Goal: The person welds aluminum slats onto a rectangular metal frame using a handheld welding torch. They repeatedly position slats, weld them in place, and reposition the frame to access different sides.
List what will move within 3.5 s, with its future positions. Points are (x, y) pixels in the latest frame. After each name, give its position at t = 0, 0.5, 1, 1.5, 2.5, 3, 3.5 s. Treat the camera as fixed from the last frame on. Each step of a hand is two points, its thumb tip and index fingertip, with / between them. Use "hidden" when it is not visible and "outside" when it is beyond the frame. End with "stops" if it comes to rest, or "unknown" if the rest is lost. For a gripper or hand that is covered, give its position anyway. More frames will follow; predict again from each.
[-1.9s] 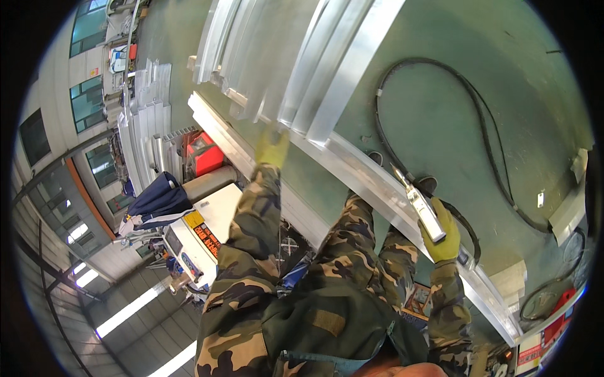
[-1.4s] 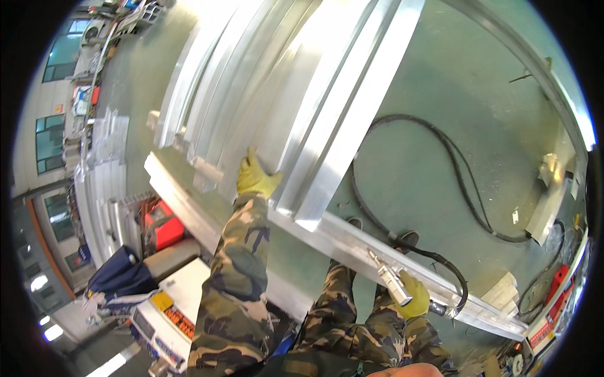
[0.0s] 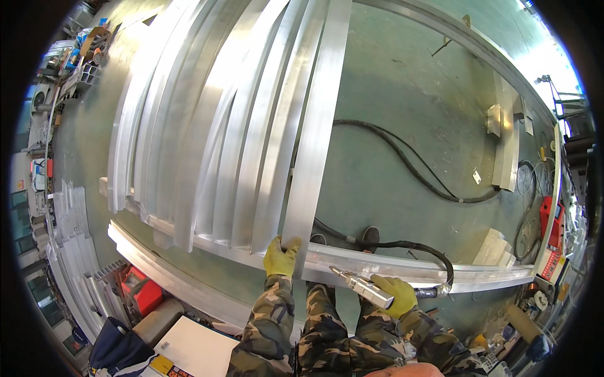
handheld welding torch: (371, 291) (372, 286) (380, 277) (369, 274) (352, 257) (330, 254) (325, 254)
long aluminum slat: (319, 113) (312, 121) (303, 173) (299, 188) (295, 197) stops
left hand: (300, 242)/(282, 239) (295, 229)/(281, 228) (288, 227)/(278, 226) (292, 228)/(275, 219) (289, 229)/(276, 220) stops
right hand: (372, 311)/(374, 277) (377, 298)/(377, 273) (384, 285)/(380, 264) (372, 285)/(369, 261) (354, 271)/(354, 261) (330, 267)/(331, 258) (327, 268)/(326, 259)

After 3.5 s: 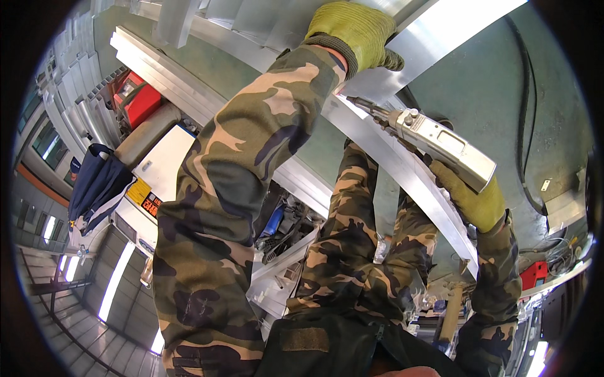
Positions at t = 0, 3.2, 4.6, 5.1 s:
handheld welding torch: (442, 145) (458, 174) (472, 221) (482, 242)
long aluminum slat: (448, 26) (434, 34) hidden hidden
left hand: (396, 60)/(374, 36) (393, 59)/(374, 35) (318, 68)/(245, 12) (393, 161)/(429, 119)
right hand: (436, 172)/(434, 151) (453, 198)/(458, 168) (464, 238)/(480, 207) (472, 258)/(491, 228)

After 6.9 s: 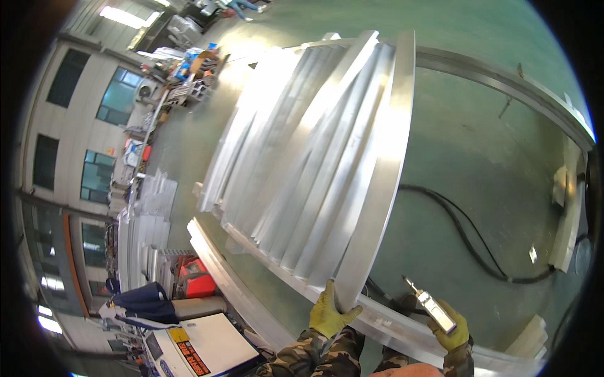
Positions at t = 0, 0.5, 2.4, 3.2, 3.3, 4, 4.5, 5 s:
handheld welding torch: (434, 309) (445, 307) (427, 316) (414, 317) (415, 317) (410, 315) (400, 315) (392, 311)
long aluminum slat: (390, 156) (408, 166) (388, 185) (368, 239) (370, 240) (363, 239) (362, 244) (356, 252)
left hand: (360, 309)/(327, 280) (361, 311)/(333, 284) (358, 291)/(337, 268) (352, 283)/(346, 267) (351, 282)/(346, 266) (350, 275)/(346, 261) stops
right hand: (428, 323)/(438, 304) (439, 321)/(449, 302) (423, 329)/(432, 308) (409, 326)/(416, 309) (409, 325)/(416, 308) (404, 326)/(410, 309) (396, 325)/(400, 307) (390, 323)/(394, 307)

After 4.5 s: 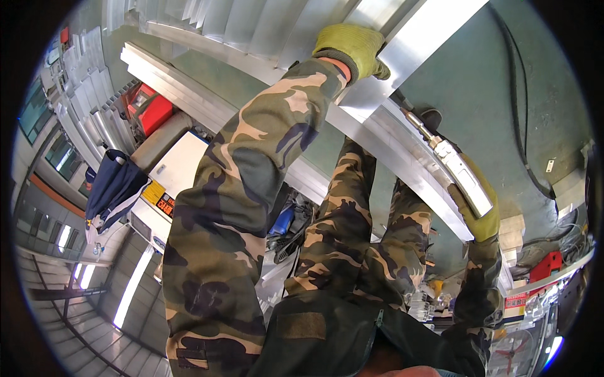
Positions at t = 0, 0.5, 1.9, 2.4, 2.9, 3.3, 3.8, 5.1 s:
handheld welding torch: (462, 176) (455, 167) (436, 151) (435, 144) (434, 145) (432, 145) (431, 144) (421, 136)
long aluminum slat: (429, 30) (424, 40) (422, 36) (422, 38) (421, 40) (420, 40) hidden (415, 46)
right hand: (454, 193)/(463, 163) (450, 189)/(457, 160) (433, 174)/(436, 141) (435, 168)/(436, 139) (433, 168)/(433, 139) (430, 167)/(430, 136) (428, 165)/(427, 132) (418, 158)/(418, 126)

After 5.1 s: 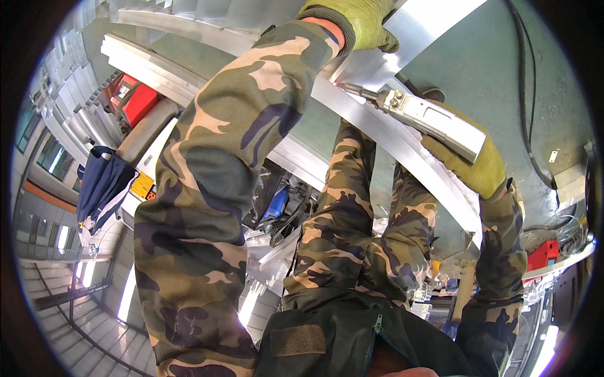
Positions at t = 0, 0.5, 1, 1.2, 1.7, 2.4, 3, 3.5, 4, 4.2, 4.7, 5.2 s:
handheld welding torch: (433, 122) (433, 127) (432, 131) (435, 133) (437, 137) (438, 148) (430, 138) (429, 140) (433, 187) (417, 198) (388, 170) (378, 168)
long aluminum slat: (427, 19) hidden hidden hidden hidden (409, 25) (405, 23) (397, 22) outside hidden hidden hidden
right hand: (429, 146)/(428, 109) (428, 149)/(426, 111) (430, 154)/(428, 117) (429, 154)/(428, 119) (430, 158)/(430, 121) (443, 176)/(449, 148) (428, 162)/(428, 129) (427, 160)/(429, 125) (429, 202)/(439, 168) (417, 210)/(427, 182) (388, 189)/(393, 161) (389, 183)/(391, 159)

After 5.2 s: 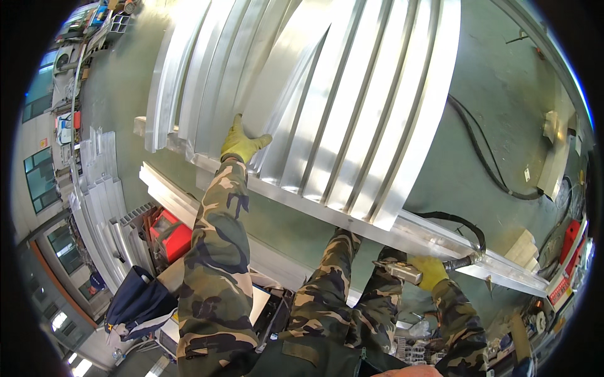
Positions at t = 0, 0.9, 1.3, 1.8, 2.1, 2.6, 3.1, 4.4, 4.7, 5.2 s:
handheld welding torch: (403, 271) (395, 267) (391, 257) (390, 249) (395, 248) (403, 251) (410, 251) (403, 260) stops
long aluminum slat: (288, 64) (402, 55) (418, 54) (413, 120) (502, 201) (517, 304) (445, 275) (490, 145) (490, 135) (478, 126)
left hand: (270, 140)/(237, 117) (365, 189)/(333, 167) (352, 194)/(338, 186) (322, 197)/(326, 192) (366, 259)/(395, 249) (375, 294)/(412, 292) (365, 275)/(401, 280) (400, 252)/(384, 240) (418, 225)/(400, 215) (415, 217)/(397, 207)
right hand: (413, 278)/(410, 261) (408, 271)/(414, 251) (403, 270)/(415, 246) (419, 265)/(426, 245) (432, 263)/(442, 247) (421, 283)/(431, 264) (414, 289)/(425, 271) (432, 198)/(430, 190) (445, 175)/(443, 170) (441, 170)/(439, 165)

